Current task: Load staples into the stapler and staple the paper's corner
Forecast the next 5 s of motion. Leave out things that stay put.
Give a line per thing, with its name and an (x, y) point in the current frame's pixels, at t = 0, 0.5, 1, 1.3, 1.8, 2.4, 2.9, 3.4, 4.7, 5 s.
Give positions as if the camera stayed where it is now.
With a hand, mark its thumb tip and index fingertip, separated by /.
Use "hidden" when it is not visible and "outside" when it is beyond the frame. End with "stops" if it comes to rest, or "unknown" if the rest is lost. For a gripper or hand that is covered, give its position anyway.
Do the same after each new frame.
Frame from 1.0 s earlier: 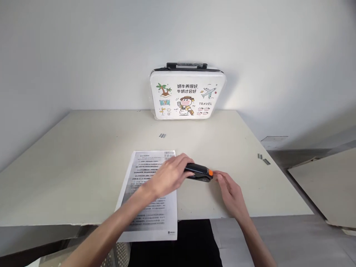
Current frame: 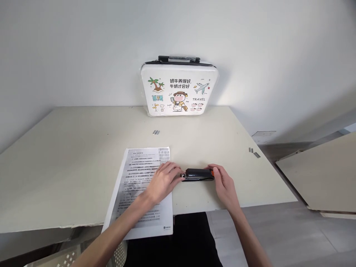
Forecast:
printed paper sheets: (143, 188) (141, 189) (129, 190) stops
strip of metal staples: (158, 133) (158, 133) (158, 133) (156, 132) (162, 138) (167, 161) (171, 172) (175, 175) hidden hidden
left hand: (184, 177)/(184, 175) (161, 185)/(164, 165) (150, 162)/(153, 155) (156, 135)/(158, 131) (164, 138)/(164, 136) (167, 161)/(170, 170) (169, 170)/(174, 172) (173, 177)/(177, 175) (191, 183)/(187, 173) (178, 185)/(179, 174)
right hand: (216, 168)/(208, 167) (215, 169)/(207, 168) (215, 169)/(206, 168) (214, 169)/(206, 167) (214, 169)/(206, 167) (215, 169)/(207, 167) (215, 169)/(207, 167) (215, 170)/(207, 168) (203, 180)/(202, 172) (203, 179)/(203, 173)

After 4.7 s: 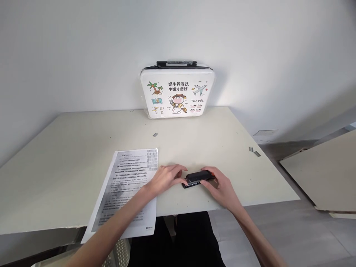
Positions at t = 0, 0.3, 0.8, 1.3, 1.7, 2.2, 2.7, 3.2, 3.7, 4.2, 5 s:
black stapler with orange button: (199, 178) (198, 177) (198, 177) (199, 177) (199, 177) (197, 178) (188, 177) stops
printed paper sheets: (128, 190) (128, 190) (130, 194) (150, 202) (159, 203) (160, 203) (164, 201) stops
left hand: (190, 182)/(187, 173) (178, 184)/(179, 173) (128, 229)/(147, 206) (143, 245)/(177, 221) (173, 258)/(189, 228) (189, 192)/(188, 163) (194, 188)/(189, 163) stops
right hand: (203, 179)/(202, 171) (202, 178)/(202, 172) (201, 180)/(203, 174) (201, 180)/(203, 174) (200, 180)/(202, 174) (195, 163)/(188, 161) (183, 163)/(179, 161) stops

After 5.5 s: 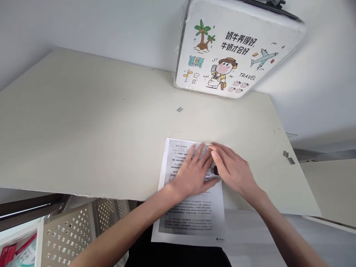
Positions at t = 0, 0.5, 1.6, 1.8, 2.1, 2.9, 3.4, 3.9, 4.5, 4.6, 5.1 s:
black stapler with orange button: (216, 171) hidden (231, 173) (232, 171) (240, 173) (255, 167) (266, 167) (257, 163) (213, 130) (208, 128) (205, 127)
printed paper sheets: (190, 187) (189, 186) (180, 191) (177, 191) (179, 195) (209, 169) (248, 138) stops
left hand: (222, 181)/(217, 153) (218, 178)/(215, 155) (209, 181)/(208, 156) (204, 176)/(207, 154) (196, 176)/(203, 154) (196, 182)/(202, 153) (240, 149)/(234, 128) (225, 146)/(227, 137) (187, 114)/(188, 116) (182, 113)/(184, 114) (184, 114)/(186, 116)
right hand: (216, 154)/(207, 148) (210, 156)/(204, 146) (233, 180)/(230, 167) (240, 180)/(238, 169) (248, 180)/(244, 169) (262, 177)/(260, 168) (273, 178)/(275, 170) (263, 175)/(263, 166) (219, 135)/(218, 128) (214, 132)/(213, 125) (220, 127)/(213, 122)

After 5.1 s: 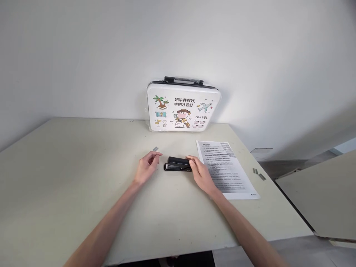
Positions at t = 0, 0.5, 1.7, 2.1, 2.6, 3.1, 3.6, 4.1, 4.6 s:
strip of metal staples: hidden hidden hidden hidden (158, 163) (157, 163) (152, 162) (147, 160) (142, 159)
left hand: (159, 157)/(162, 157) (159, 157)/(161, 157) (151, 152)/(159, 155) (154, 156)/(163, 155) (155, 157)/(161, 154) (159, 155)/(161, 156) (161, 158)/(167, 154) (160, 158)/(166, 157) (145, 152)/(147, 153)
right hand: (190, 162)/(185, 158) (194, 161)/(191, 154) (193, 169)/(186, 168) (191, 169)/(184, 172) (190, 170)/(182, 172) (195, 167)/(188, 167) (196, 167)/(188, 166) (194, 168)/(187, 166) (182, 170)/(184, 166)

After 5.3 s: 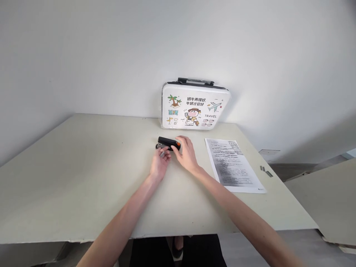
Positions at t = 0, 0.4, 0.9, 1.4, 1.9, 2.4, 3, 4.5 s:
strip of metal staples: (162, 154) (182, 162) (226, 167) (268, 173) (265, 172) stops
left hand: (161, 146)/(164, 148) (182, 152)/(189, 159) (190, 155)/(197, 163) (192, 157)/(196, 163) (191, 158)/(196, 163) (178, 149)/(179, 150) (175, 147)/(175, 148) (150, 169)/(150, 159)
right hand: (173, 147)/(174, 140) (183, 163)/(181, 161) (237, 169)/(236, 168) (264, 172)/(263, 169) (232, 183)/(227, 182) (232, 183)/(227, 183) (234, 183)/(229, 182) (211, 171)/(206, 171)

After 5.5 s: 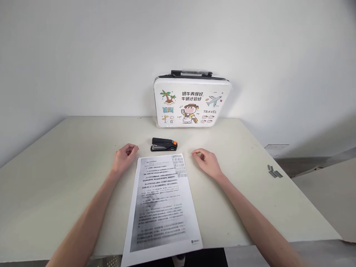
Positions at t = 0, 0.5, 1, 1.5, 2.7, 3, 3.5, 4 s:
black stapler with orange button: (164, 145) (164, 145) (164, 145) (164, 145) (162, 147) (176, 141) (212, 160) (209, 161)
left hand: (138, 148)/(137, 152) (138, 148)/(137, 152) (138, 149)/(137, 152) (136, 149)/(135, 153) (132, 150)/(131, 155) (132, 149)/(132, 155) (138, 149)/(136, 154) (169, 161)/(166, 160)
right hand: (195, 155)/(192, 156) (195, 155)/(192, 157) (195, 155)/(192, 157) (193, 155)/(191, 157) (166, 149)/(167, 141) (176, 144)/(180, 143) (213, 163)/(213, 160) (222, 152)/(213, 154)

